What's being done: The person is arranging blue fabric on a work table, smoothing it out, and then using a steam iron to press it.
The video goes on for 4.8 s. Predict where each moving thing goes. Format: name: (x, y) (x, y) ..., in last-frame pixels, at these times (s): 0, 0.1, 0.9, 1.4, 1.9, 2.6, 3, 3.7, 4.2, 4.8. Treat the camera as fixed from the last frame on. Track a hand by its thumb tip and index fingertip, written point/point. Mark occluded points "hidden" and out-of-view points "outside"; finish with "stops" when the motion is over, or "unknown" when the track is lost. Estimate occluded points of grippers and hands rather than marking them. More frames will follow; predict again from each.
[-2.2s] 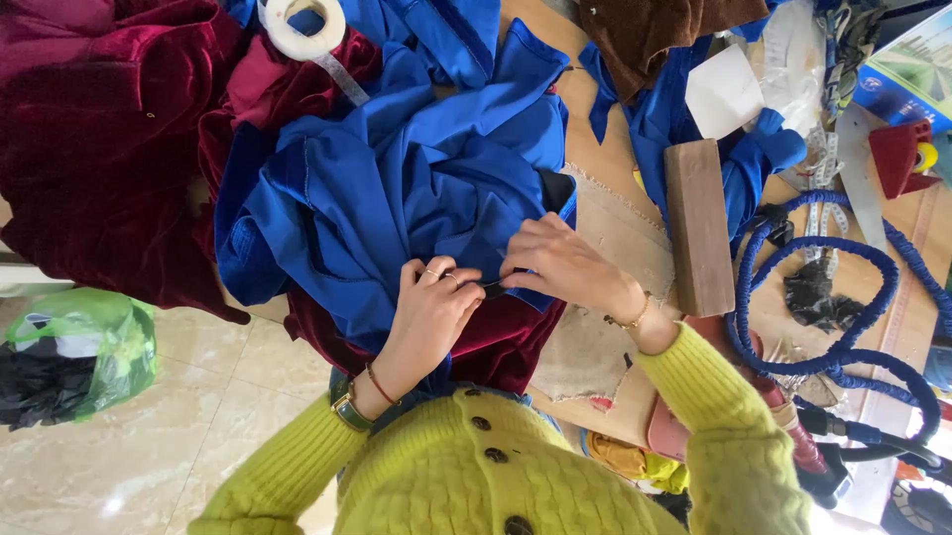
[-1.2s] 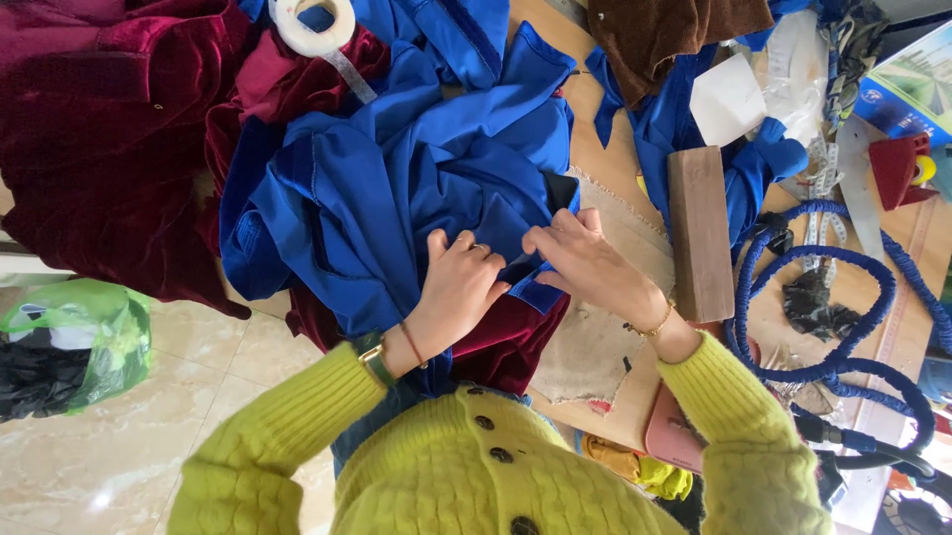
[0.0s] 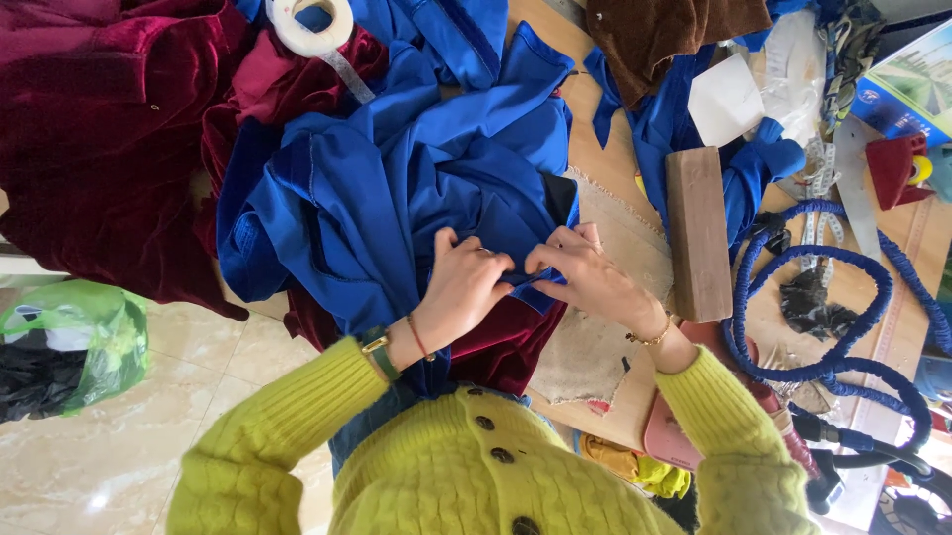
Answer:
short strip of translucent hem tape: hidden hidden hidden hidden (510, 279) (501, 289) (496, 292) (489, 265) (487, 275) (490, 280)
left hand: (515, 293)/(507, 273) (502, 289)/(494, 272) (467, 285)/(459, 270) (495, 284)/(492, 260) (502, 298)/(486, 300) (495, 304)/(483, 312) stops
right hand: (536, 285)/(535, 273) (534, 283)/(534, 270) (532, 263)/(524, 246) (529, 284)/(531, 249) (525, 275)/(526, 263) (505, 290)/(520, 286) (502, 298)/(510, 288) (500, 270)/(495, 271) (498, 273)/(498, 275) (511, 277)/(503, 269)

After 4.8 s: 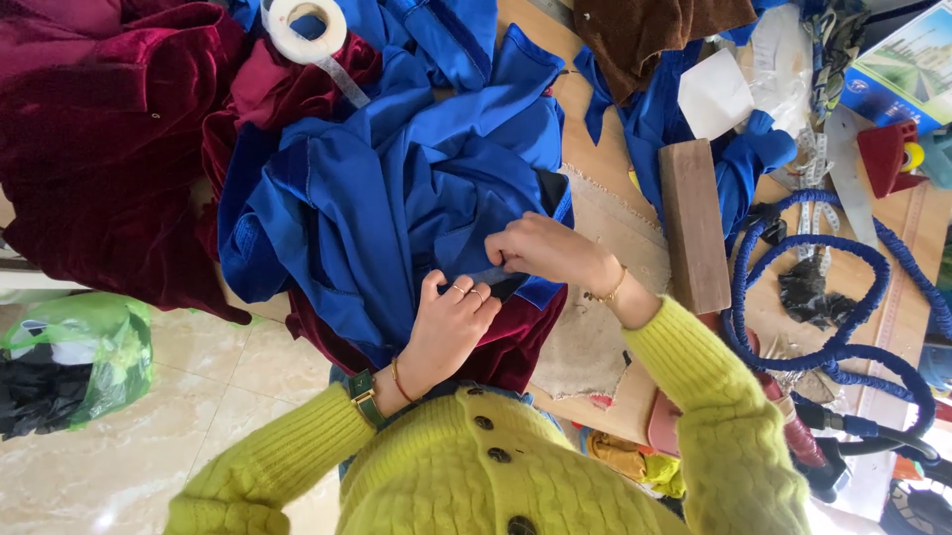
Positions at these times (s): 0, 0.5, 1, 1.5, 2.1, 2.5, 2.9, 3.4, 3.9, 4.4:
left hand: (498, 303)/(486, 305) (489, 293)/(476, 288) (472, 270)/(456, 265) (457, 312)/(449, 290) (448, 288)/(435, 293) (444, 283)/(433, 304) (447, 289)/(439, 306) (469, 304)/(436, 307) (443, 277)/(431, 296) (428, 269)/(419, 266)
right hand: (508, 272)/(500, 264) (516, 272)/(519, 261) (495, 282)/(507, 268) (527, 292)/(523, 269) (470, 287)/(466, 265) (468, 294)/(469, 278) (473, 270)/(470, 262) (472, 284)/(472, 216) (499, 213)/(507, 202) (468, 345)/(460, 285)

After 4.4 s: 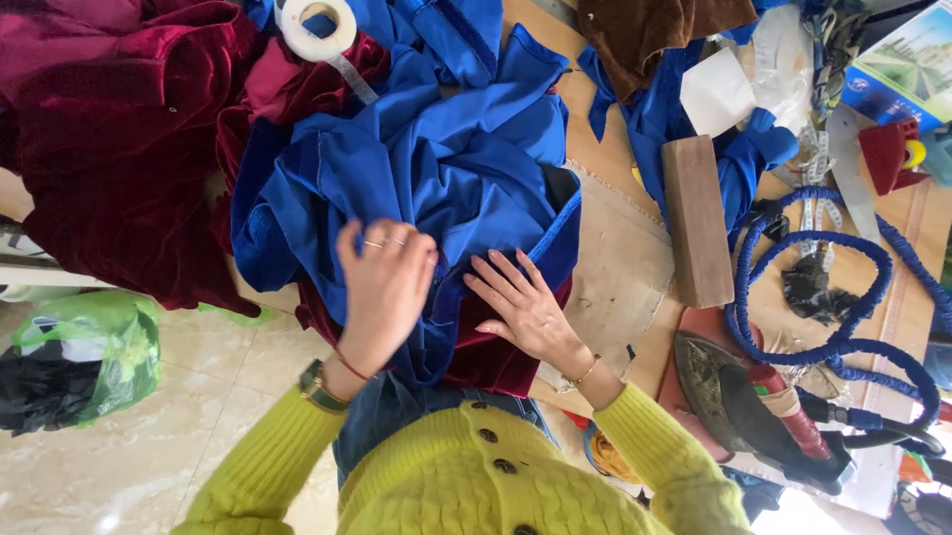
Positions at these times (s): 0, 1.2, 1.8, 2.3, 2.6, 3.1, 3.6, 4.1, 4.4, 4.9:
steam iron with red handle: (762, 406) (762, 406) (762, 406) (762, 406) (756, 406) (617, 331) (559, 297) (560, 289) (567, 291) (585, 304)
left hand: (435, 260)/(425, 256) (422, 250)/(411, 258) (476, 307)/(466, 281) (448, 283)/(447, 298) (446, 272)/(447, 282) (457, 259)/(452, 274) (454, 258)/(455, 259) (440, 260)/(452, 250) (433, 254)/(448, 252) (438, 259)/(446, 257)
right hand: (473, 334)/(465, 276) (478, 323)/(474, 269) (479, 308)/(489, 249) (751, 368)/(801, 338) (748, 395)/(759, 369) (610, 347)/(633, 313) (536, 309)/(553, 278) (528, 299)/(552, 269) (541, 298)/(567, 271) (559, 319)/(587, 276)

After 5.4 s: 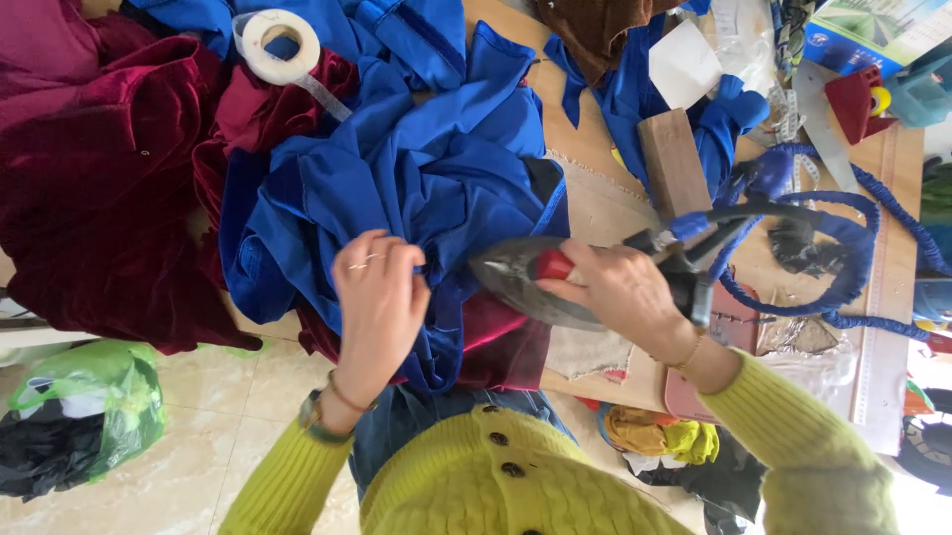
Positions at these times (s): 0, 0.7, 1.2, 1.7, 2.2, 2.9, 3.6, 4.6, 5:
steam iron with red handle: (573, 281) (548, 285) (613, 279) (574, 297) (718, 352) (773, 345) (775, 357) stops
wooden pressing block: (677, 175) (677, 175) (677, 175) (677, 175) (677, 175) (677, 175) (678, 182) (533, 271) (627, 210)
left hand: (416, 278)/(417, 265) (359, 319)/(352, 312) (360, 326)/(350, 318) (404, 334)/(397, 324) (530, 355)/(527, 291) (529, 318)/(527, 273) (496, 284)/(516, 264) (441, 306)/(444, 288) (501, 338)/(497, 298)
right hand: (544, 291)/(569, 260) (505, 295)/(548, 272) (566, 283)/(610, 263) (515, 306)/(558, 282) (680, 350)/(687, 338) (750, 301)/(753, 285) (646, 183)/(673, 127) (504, 297)/(480, 270) (597, 212)/(611, 156)

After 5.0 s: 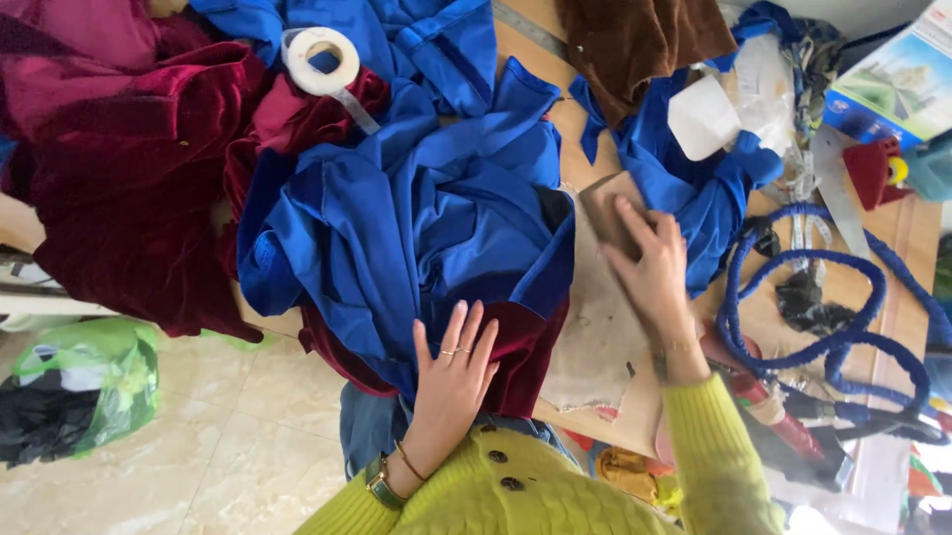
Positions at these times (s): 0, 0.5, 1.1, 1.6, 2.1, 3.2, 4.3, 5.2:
blue velvet garment: (411, 217) (411, 217) (408, 218) (380, 230) (396, 229) (471, 198) (459, 216) (452, 220)
wooden pressing block: (632, 250) (666, 256) (694, 277) stops
left hand: (496, 361)/(496, 321) (507, 379)/(521, 321) (520, 322)/(501, 261) (380, 233)/(409, 223) (408, 168)/(429, 214) (549, 205)/(565, 177) (591, 213)/(613, 221) (483, 169)/(528, 164)
right hand: (604, 249)/(622, 197) (632, 243)/(649, 192) (556, 247)/(540, 238) (395, 139)/(368, 103) (450, 373)/(429, 379) (711, 157)/(697, 139) (701, 216)/(687, 216) (651, 238)/(618, 228)

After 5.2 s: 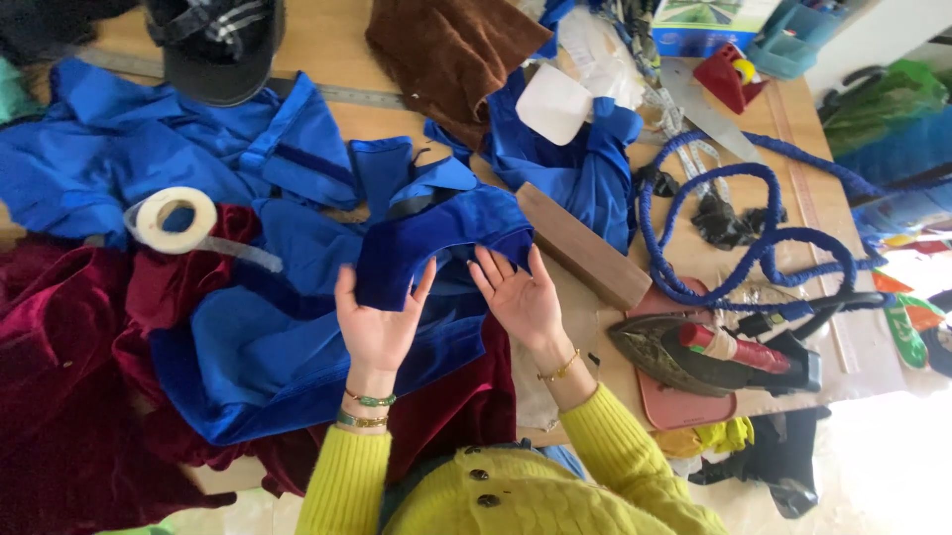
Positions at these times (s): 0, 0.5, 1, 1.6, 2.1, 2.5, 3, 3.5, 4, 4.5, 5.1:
blue velvet garment: (357, 305) (336, 310) (300, 265) (292, 296) (299, 316) (348, 270) (319, 276) (372, 121) (370, 170) (389, 213) (393, 208)
left hand: (343, 262)/(379, 241) (420, 242)/(427, 258) (134, 197)/(132, 144) (275, 268)/(262, 257) (332, 302)/(326, 294) (400, 285)/(363, 220) (401, 270)/(387, 273) (220, 65)/(232, 30) (373, 251)/(360, 224) (383, 369)/(359, 358) (386, 351)/(396, 325)
right hand: (533, 245)/(500, 249) (457, 308)/(445, 270) (381, 373)/(376, 319) (346, 397)/(344, 356) (400, 429)/(404, 413) (523, 274)/(531, 269) (471, 287)/(438, 292) outside (500, 190)/(516, 172) (526, 283)/(507, 302) (505, 284)/(512, 270)

